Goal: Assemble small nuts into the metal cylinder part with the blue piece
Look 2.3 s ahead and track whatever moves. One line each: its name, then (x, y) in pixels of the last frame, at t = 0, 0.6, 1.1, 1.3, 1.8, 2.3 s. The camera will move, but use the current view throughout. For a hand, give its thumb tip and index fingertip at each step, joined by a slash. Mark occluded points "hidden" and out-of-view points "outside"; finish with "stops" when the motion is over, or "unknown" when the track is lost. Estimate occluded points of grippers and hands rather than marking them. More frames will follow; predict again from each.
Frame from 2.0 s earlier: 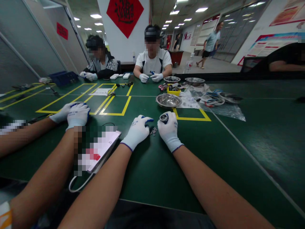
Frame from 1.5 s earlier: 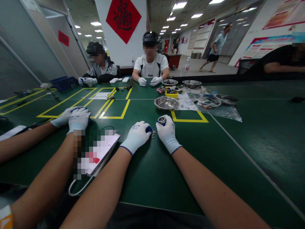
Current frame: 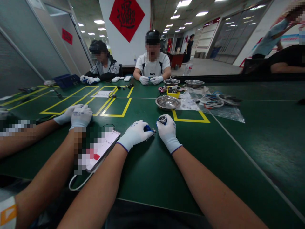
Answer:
metal cylinder part: (163, 119) (162, 119) (160, 121) (159, 121) (159, 123) (157, 124)
left hand: (152, 134)/(149, 132) (145, 130)/(145, 131) (146, 128)/(147, 126) (151, 124)/(154, 119) (156, 125)/(156, 124) (156, 126)/(154, 126)
right hand: (158, 122)/(159, 122) (158, 122)/(159, 122) (157, 123)/(157, 122) (157, 124)/(155, 123) (153, 126)/(153, 125) (152, 127)/(153, 126)

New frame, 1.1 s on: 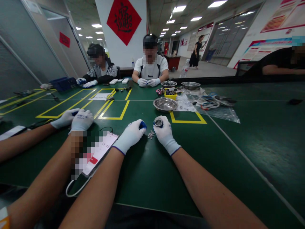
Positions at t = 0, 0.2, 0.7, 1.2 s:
left hand: (144, 130)/(146, 129) (150, 126)/(152, 122) (155, 127)/(154, 126) (155, 129)/(152, 128)
right hand: (156, 126)/(155, 124) (155, 127)/(154, 125) (152, 128)/(151, 127) (150, 129)/(152, 129)

